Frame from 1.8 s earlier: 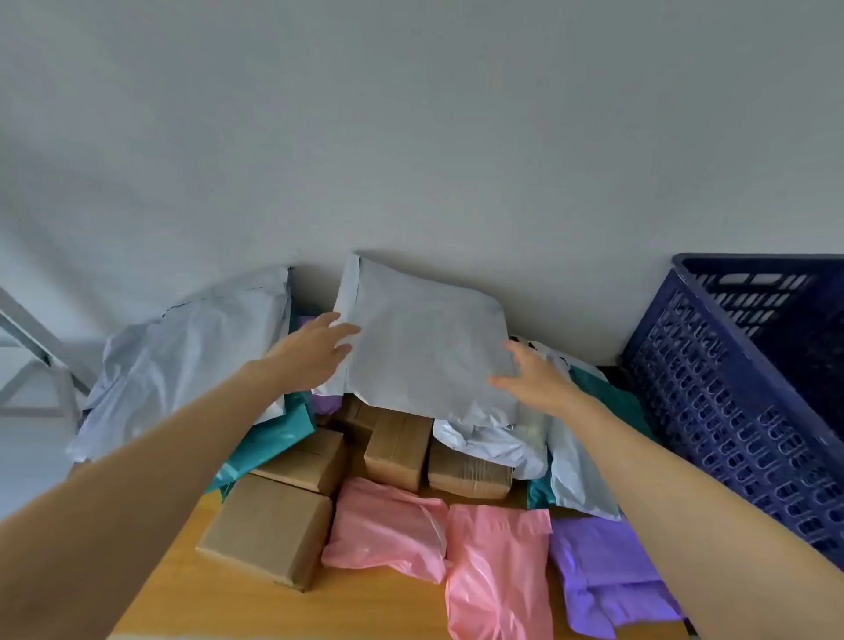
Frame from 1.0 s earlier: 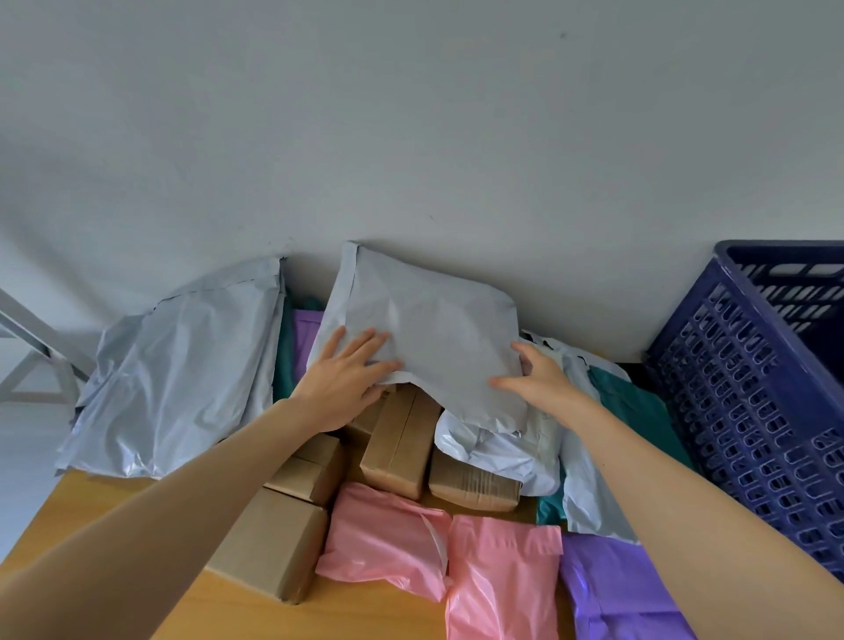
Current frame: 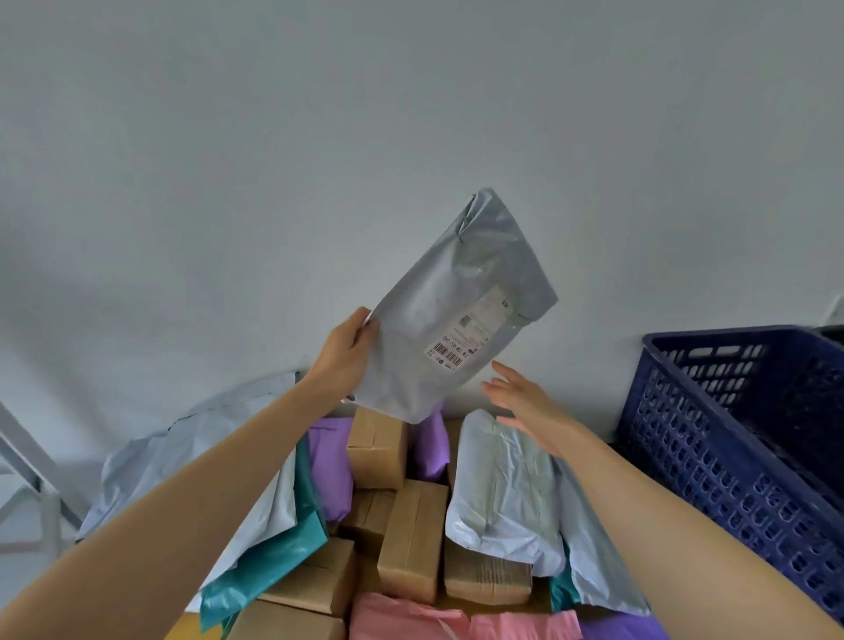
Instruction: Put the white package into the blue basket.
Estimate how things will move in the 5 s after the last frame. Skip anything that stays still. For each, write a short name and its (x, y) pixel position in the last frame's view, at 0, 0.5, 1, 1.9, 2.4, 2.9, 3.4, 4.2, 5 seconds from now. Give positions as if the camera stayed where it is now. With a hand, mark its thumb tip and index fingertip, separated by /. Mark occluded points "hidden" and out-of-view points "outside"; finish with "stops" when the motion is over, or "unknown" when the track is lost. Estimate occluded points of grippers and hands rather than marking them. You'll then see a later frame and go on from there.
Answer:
white plastic mailer with label: (451, 310) (426, 321) (422, 372) (424, 286) (439, 295) (405, 296) (464, 325) outside outside
left hand: (371, 319)/(367, 340) (363, 289)/(368, 305) (390, 298)/(394, 313) (385, 344)/(377, 334) (359, 321)/(347, 297) (329, 298)/(318, 275) (388, 311)/(382, 286) (770, 445)/(745, 400) outside
right hand: (480, 383)/(488, 360) (471, 334)/(528, 278) (425, 299)/(416, 297) (481, 210)/(481, 194) (516, 240)/(516, 218) (493, 308)/(497, 251) (555, 350)/(567, 274) outside outside

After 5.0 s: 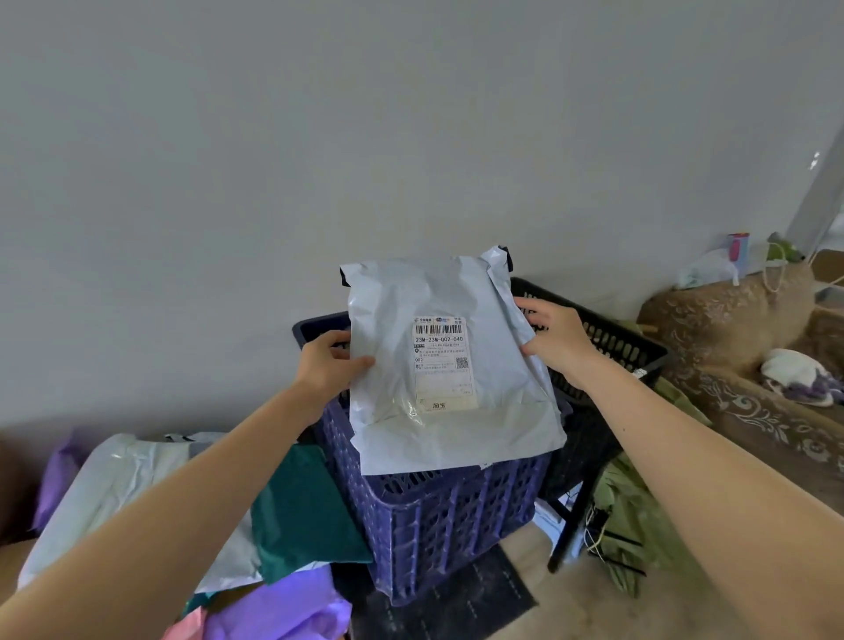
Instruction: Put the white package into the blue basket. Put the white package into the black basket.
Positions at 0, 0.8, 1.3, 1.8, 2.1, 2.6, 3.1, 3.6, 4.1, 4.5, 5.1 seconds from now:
white plastic mailer with label: (446, 366) (418, 384) (413, 414) (405, 414) (410, 419) (410, 419) (410, 419) (410, 419) (410, 419) (410, 419) hidden
left hand: (373, 360)/(361, 342) (355, 385)/(356, 379) (365, 422)/(351, 425) (365, 426)/(346, 404) (389, 424)/(368, 408) (383, 421)/(363, 405) (366, 353)/(358, 334) (263, 373)/(258, 339) (143, 500)/(137, 451) (75, 575)/(77, 524) outside
right hand: (525, 353)/(511, 301) (442, 364)/(438, 346) (445, 392)/(428, 386) (420, 400)/(416, 380) (410, 418)/(409, 393) (404, 407)/(405, 390) (391, 348)/(394, 334) (326, 345)/(332, 325) (266, 427)/(273, 399) (215, 480)/(223, 449) (40, 489)/(46, 466)

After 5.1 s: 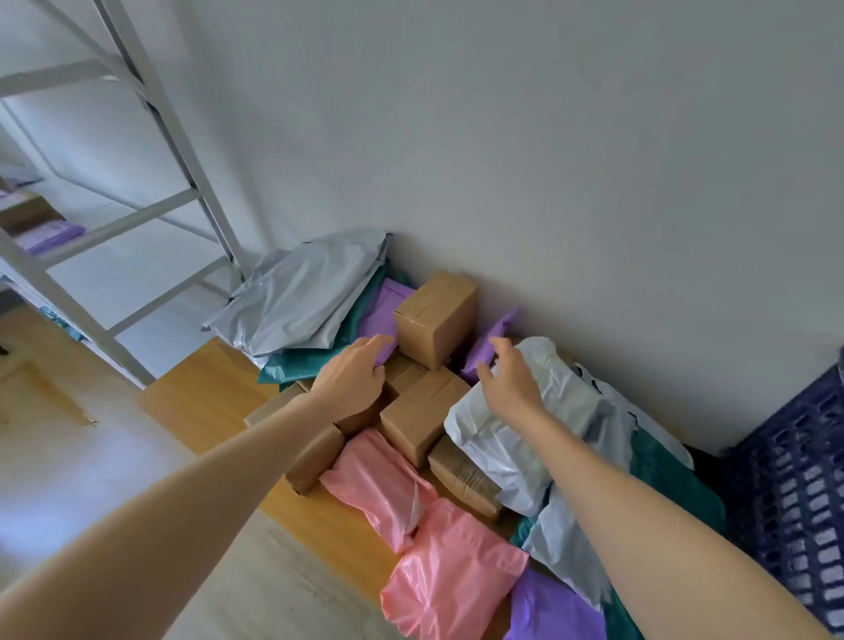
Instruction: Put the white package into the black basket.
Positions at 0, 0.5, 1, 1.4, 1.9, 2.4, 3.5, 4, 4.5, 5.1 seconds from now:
white plastic mailer with red handwriting: (310, 288) (310, 288) (310, 288) (302, 304) (302, 304) (287, 281) (387, 257) (410, 240) (404, 232) (484, 355)
left hand: (376, 363)/(390, 333) (293, 316)/(299, 289) (253, 289)/(266, 269) (257, 298)/(265, 284) (258, 289)/(260, 295) (250, 222)/(258, 231) (346, 271)/(357, 260) (349, 257)/(364, 234) (344, 220)/(357, 193) (402, 288)/(429, 251)
right hand: (479, 360)/(489, 339) (383, 322)/(395, 307) (326, 292)/(342, 277) (332, 305)/(341, 282) (340, 312)/(345, 283) (266, 233)/(288, 225) (391, 200)/(399, 170) (413, 193)/(443, 145) (420, 261)/(479, 209) (523, 479)/(630, 438)

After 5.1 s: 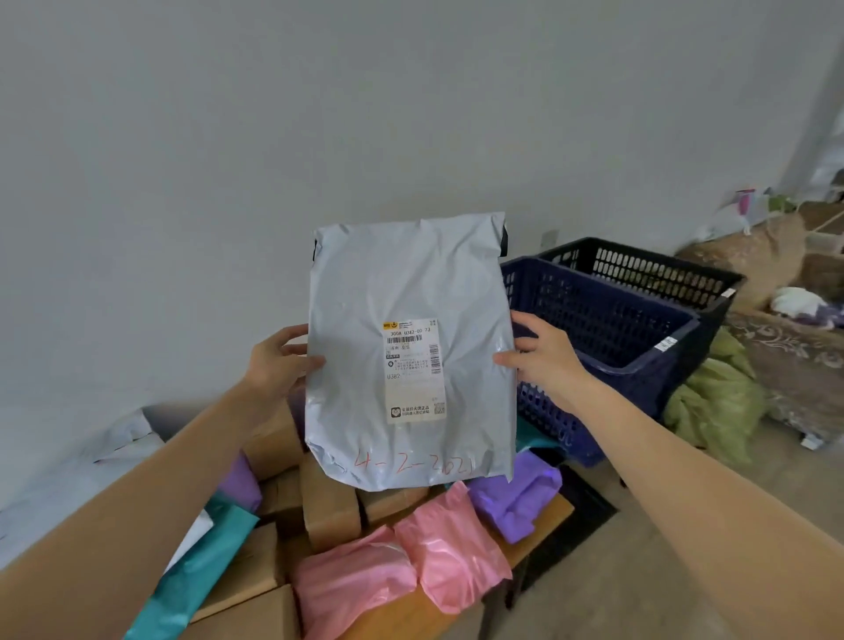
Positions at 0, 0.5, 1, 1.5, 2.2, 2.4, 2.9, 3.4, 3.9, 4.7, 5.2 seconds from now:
white plastic mailer with red handwriting: (410, 352) (669, 373) (799, 348) (781, 281) (719, 251) (701, 253) (662, 272) (631, 301) (625, 314) stops
left hand: (323, 364)/(319, 330) (550, 361)/(543, 327) (679, 328)/(672, 304) (695, 277)/(687, 263) (656, 260)/(641, 252) (644, 266)/(629, 258) (609, 282)/(614, 281) (592, 311)/(578, 317) (597, 330)/(581, 333) (613, 330)/(595, 323) (608, 336)/(593, 326)
right hand: (493, 359)/(499, 314) (756, 394)/(760, 348) outside outside (747, 245)/(745, 231) (724, 248)/(714, 235) (666, 264)/(654, 257) (637, 292)/(627, 287) (636, 311)/(624, 302) (615, 327)/(603, 314) (613, 328)/(600, 320)

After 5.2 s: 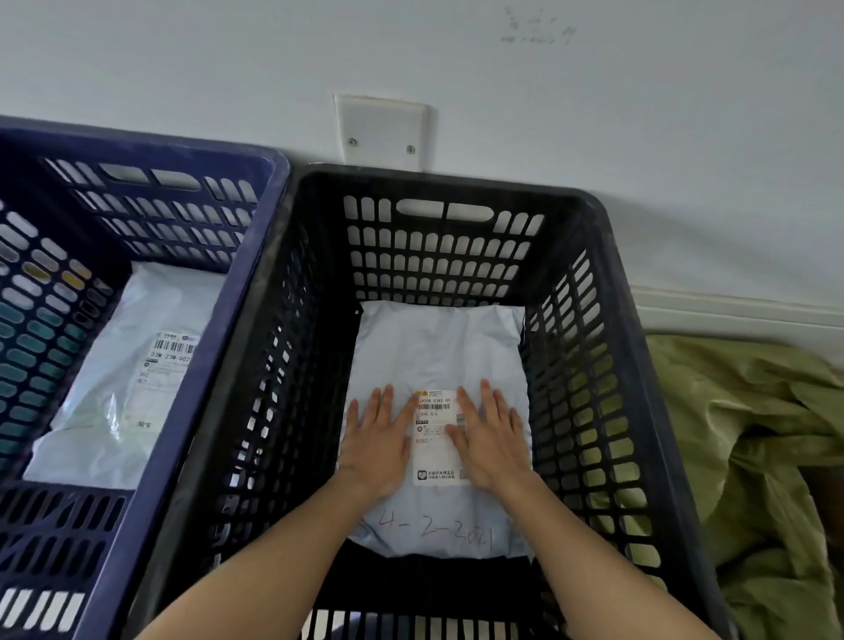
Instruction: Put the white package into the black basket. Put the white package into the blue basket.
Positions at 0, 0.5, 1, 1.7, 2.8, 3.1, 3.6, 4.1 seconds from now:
left hand: (408, 428)/(412, 386) (369, 456)/(372, 424) (73, 574)/(71, 466) unknown
right hand: (449, 420)/(464, 382) (440, 429)/(452, 379) (220, 514)/(234, 413) unknown

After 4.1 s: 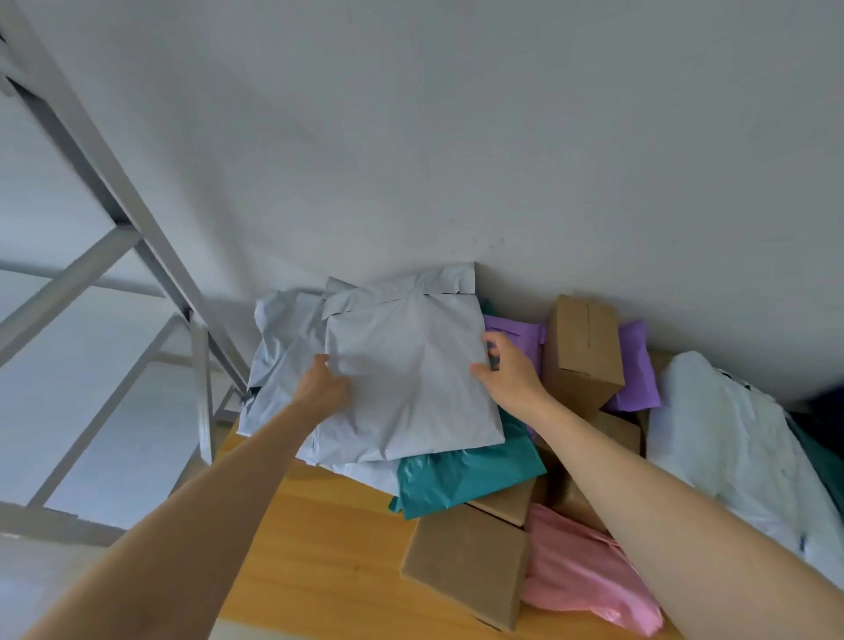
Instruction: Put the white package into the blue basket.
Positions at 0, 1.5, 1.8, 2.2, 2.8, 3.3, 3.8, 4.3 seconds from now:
white plastic mailer with label: (409, 367) (448, 388) (494, 382) (521, 384) (475, 427) (509, 528) (590, 563) (574, 487)
left hand: (343, 379)/(326, 355) (361, 339)/(366, 360) (350, 386)/(385, 377) (406, 392)/(398, 371) (408, 329)/(410, 349) (520, 423)/(499, 400) (572, 440)/(548, 422) (494, 391)/(410, 347)
right hand: (471, 363)/(479, 336) (556, 366)/(544, 356) (630, 403)/(607, 370) (654, 385)/(639, 375) (704, 390)/(763, 316) (507, 411)/(500, 318) (576, 418)/(570, 411) (652, 379)/(744, 420)

